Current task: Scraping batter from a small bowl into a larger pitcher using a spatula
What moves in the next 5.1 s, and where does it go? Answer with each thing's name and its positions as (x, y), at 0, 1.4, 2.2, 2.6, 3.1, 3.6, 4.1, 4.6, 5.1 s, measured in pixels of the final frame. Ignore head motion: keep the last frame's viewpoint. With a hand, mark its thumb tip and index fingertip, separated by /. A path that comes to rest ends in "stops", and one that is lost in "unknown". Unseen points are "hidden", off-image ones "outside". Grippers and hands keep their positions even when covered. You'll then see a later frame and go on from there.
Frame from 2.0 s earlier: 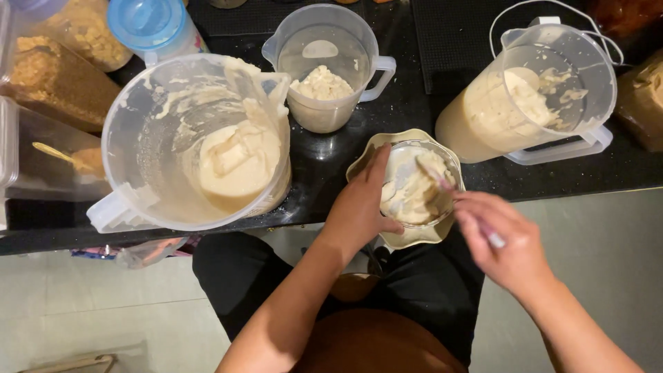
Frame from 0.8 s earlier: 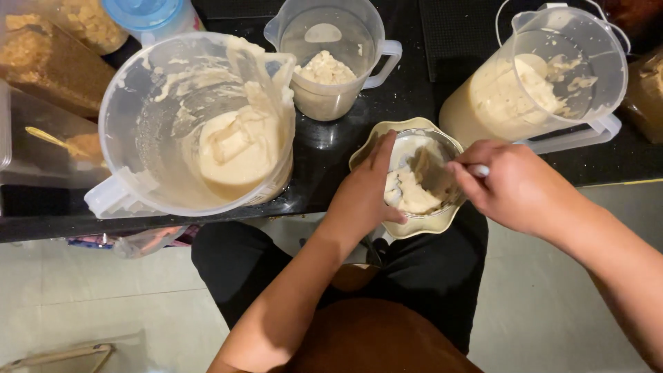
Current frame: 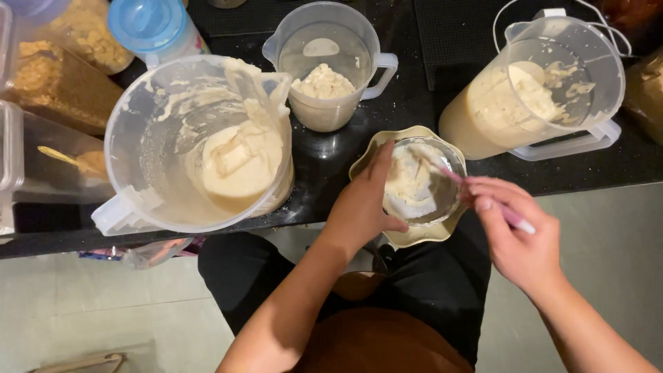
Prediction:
pink spatula: (471, 189) (440, 223) (450, 199) (437, 224) (431, 205) (470, 209) (501, 188) (465, 188) (496, 172)
right hand: (478, 196)/(463, 194) (440, 248)/(435, 232) (445, 231)/(439, 213) (429, 243)/(426, 227) (432, 235)/(422, 219) (476, 216)/(467, 215) (506, 178)/(491, 185) (481, 176)/(467, 179) (503, 163)/(491, 171)

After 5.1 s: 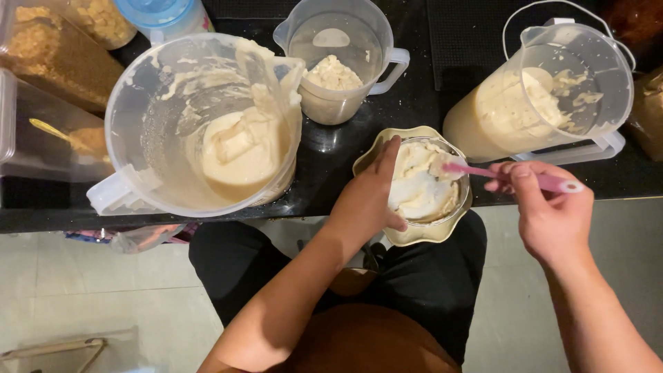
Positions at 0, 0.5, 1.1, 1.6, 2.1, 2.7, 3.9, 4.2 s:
pink spatula: (499, 176) (461, 164) (486, 198) (434, 234) (448, 226) (473, 216) (462, 172) (480, 183)
right hand: (507, 168)/(494, 175) (482, 156)/(467, 164) (489, 206)/(481, 194) (434, 250)/(428, 233) (446, 249)/(440, 232) (475, 227)/(466, 224) (465, 170)/(456, 169) (487, 184)/(476, 184)

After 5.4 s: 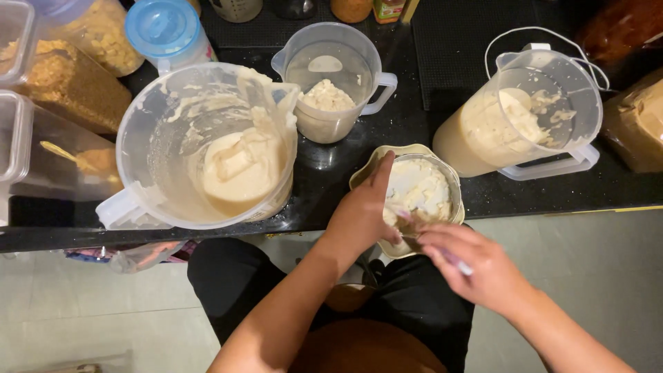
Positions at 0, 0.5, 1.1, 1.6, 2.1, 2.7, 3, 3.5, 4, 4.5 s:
pink spatula: (427, 237) (420, 227) (433, 249) (463, 205) (474, 217) (438, 241) (424, 246) (451, 211) (459, 231) (454, 209)
right hand: (425, 247)/(418, 237) (419, 241)/(412, 228) (435, 261)/(426, 247) (461, 221)/(454, 211) (490, 204)/(480, 208) (461, 250)/(449, 249) (436, 260)/(418, 254) (464, 236)/(457, 210) (479, 255)/(450, 228) (475, 243)/(460, 207)

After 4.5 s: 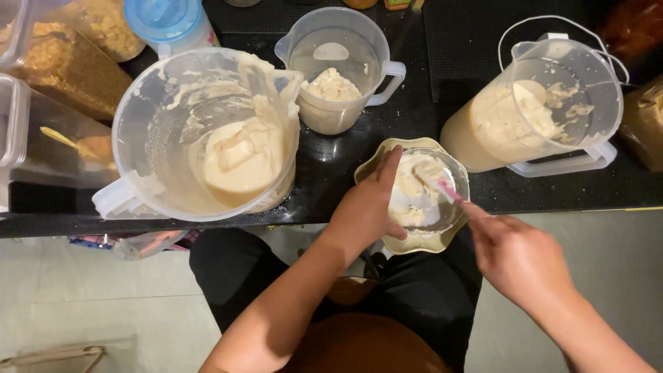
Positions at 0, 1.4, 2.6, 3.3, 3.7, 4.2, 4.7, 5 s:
pink spatula: (460, 203) (455, 199) (460, 225) (435, 205) (457, 219) (482, 210) (457, 218) (439, 240)
left hand: (400, 244)/(397, 151) (403, 243)/(398, 150) (410, 246)/(394, 155) (408, 244)/(394, 153) (406, 244)/(393, 153) (406, 245)/(395, 152) (411, 244)/(397, 153) (419, 241)/(395, 159)
right hand: (481, 238)/(466, 202) (469, 240)/(452, 196) (477, 258)/(446, 216) (459, 246)/(433, 203) (478, 240)/(444, 208) (541, 211)/(463, 207) (467, 253)/(448, 214) (450, 270)/(439, 233)

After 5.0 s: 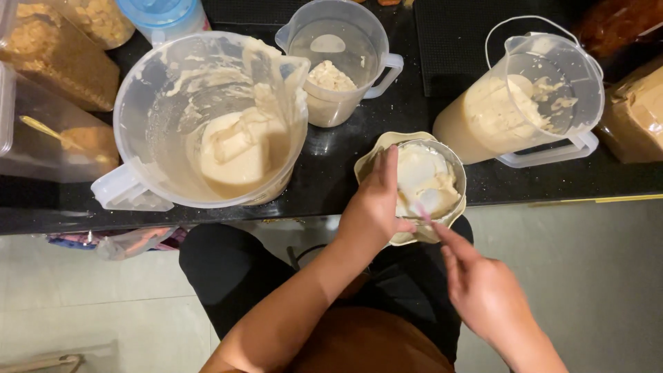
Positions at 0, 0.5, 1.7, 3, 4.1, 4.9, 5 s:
pink spatula: (437, 230) (456, 221) (419, 219) (455, 187) (445, 206) (426, 214) (450, 197)
small round metal bowl: (422, 182) (424, 188) (415, 174) stops
left hand: (416, 233)/(392, 152) (405, 236)/(438, 149) (409, 218)/(391, 146) (405, 225)/(386, 146) (401, 228)/(383, 143) stops
right hand: (448, 258)/(436, 223) (463, 270)/(460, 229) (427, 236)/(413, 216) (473, 223)/(453, 182) (461, 226)/(436, 205) (447, 228)/(425, 214) (461, 216)/(437, 201)

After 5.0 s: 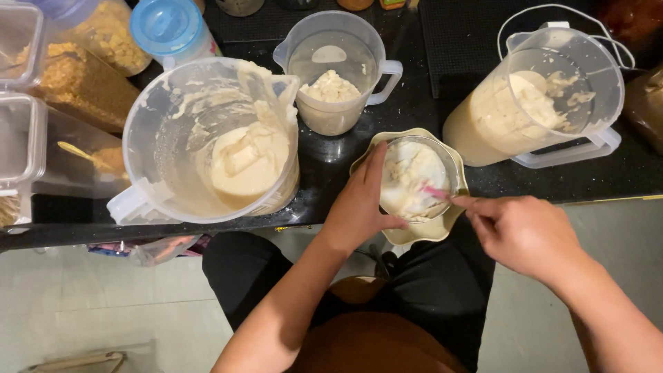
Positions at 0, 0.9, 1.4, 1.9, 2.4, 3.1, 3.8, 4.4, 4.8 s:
pink spatula: (456, 200) (454, 204) (440, 199) (439, 196) (457, 206) (462, 164) (460, 198) (462, 185) (442, 213)
right hand: (468, 220)/(443, 204) (470, 220)/(445, 204) (461, 209)/(440, 198) (462, 206)/(443, 192) (481, 211)/(447, 205) (492, 175)/(456, 166) (480, 202)/(458, 202) (470, 210)/(471, 183) (465, 234)/(442, 209)

